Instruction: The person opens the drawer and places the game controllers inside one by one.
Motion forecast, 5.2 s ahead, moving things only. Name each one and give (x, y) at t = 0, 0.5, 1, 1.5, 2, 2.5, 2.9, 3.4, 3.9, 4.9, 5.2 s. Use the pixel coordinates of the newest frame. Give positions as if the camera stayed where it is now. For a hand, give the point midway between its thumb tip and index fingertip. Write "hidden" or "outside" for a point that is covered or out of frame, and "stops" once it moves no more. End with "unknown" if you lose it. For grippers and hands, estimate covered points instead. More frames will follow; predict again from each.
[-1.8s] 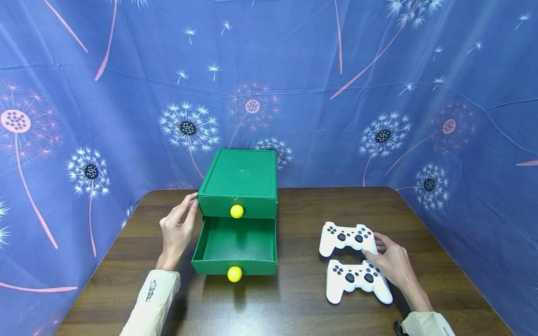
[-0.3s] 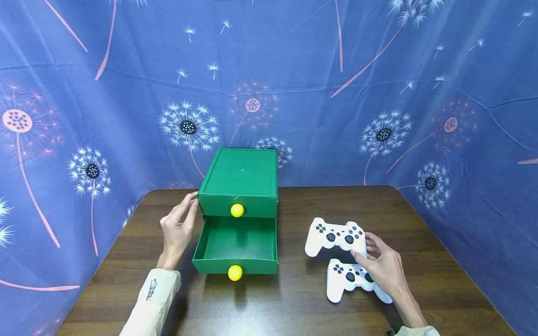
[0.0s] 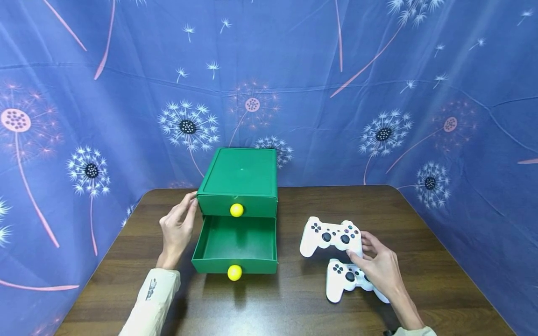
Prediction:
white game controller: (333, 234) (325, 233) (317, 231) (305, 231) (291, 230) (281, 230) (273, 231) (266, 234) (262, 234) (257, 235) (251, 235)
right hand: (362, 244) (355, 243) (347, 239) (336, 240) (321, 238) (312, 238) (304, 239) (295, 242) (287, 241) (281, 241) (276, 241)

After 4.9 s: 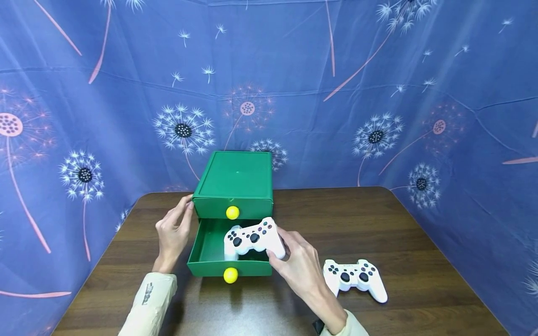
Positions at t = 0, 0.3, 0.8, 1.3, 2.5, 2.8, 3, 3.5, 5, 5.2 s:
white game controller: (253, 236) (247, 237) (240, 238) stops
right hand: (277, 242) (272, 242) (265, 242) (264, 244) (265, 243) (253, 260) (245, 273) (233, 284) (231, 273) (232, 271)

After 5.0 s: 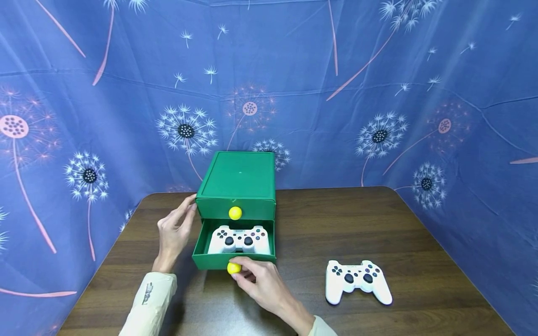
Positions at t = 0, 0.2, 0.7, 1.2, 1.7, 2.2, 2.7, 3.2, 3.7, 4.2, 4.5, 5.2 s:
green drawer with yellow knob: (235, 261) (234, 260) (235, 254) (235, 249) (236, 245) (236, 242) (236, 240) (237, 239) (237, 236) (238, 234) stops
right hand: (234, 274) (234, 272) (235, 264) (235, 259) (235, 255) (236, 250) (236, 249) (236, 247) (237, 245) (237, 243) (237, 242) (238, 239)

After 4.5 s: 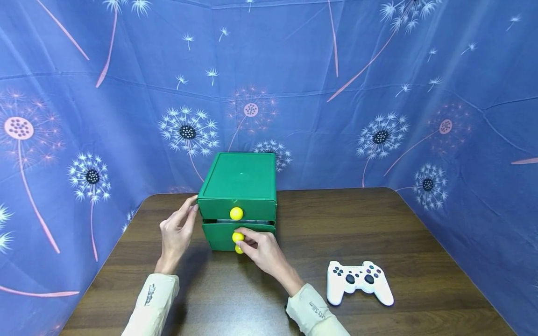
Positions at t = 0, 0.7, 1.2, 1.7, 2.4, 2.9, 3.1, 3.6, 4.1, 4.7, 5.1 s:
right hand: (238, 242) (239, 239) (239, 237) (239, 236) (249, 237) (243, 251) (242, 252) (240, 251) (240, 251) (239, 257) (239, 260)

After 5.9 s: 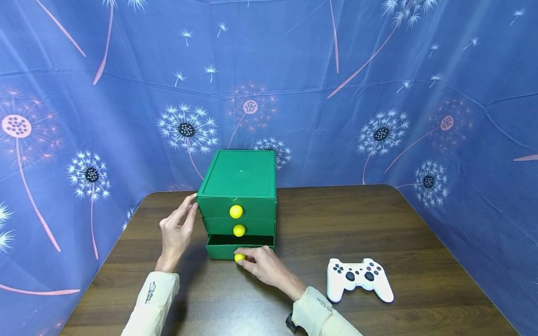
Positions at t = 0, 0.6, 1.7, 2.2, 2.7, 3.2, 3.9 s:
green drawer with yellow knob: (240, 252) (240, 257) (239, 264) (238, 265) (238, 269) (238, 273) (237, 278)
right hand: (240, 262) (239, 268) (238, 274) (238, 276) (238, 281) (238, 286) (238, 292)

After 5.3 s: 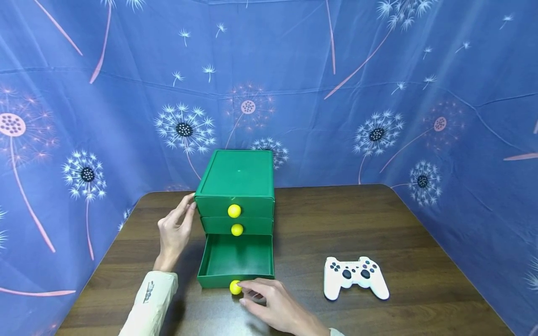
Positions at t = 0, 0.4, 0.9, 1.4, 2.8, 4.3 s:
right hand: (243, 297) (254, 296) (271, 289) (284, 286) (341, 279) (387, 280)

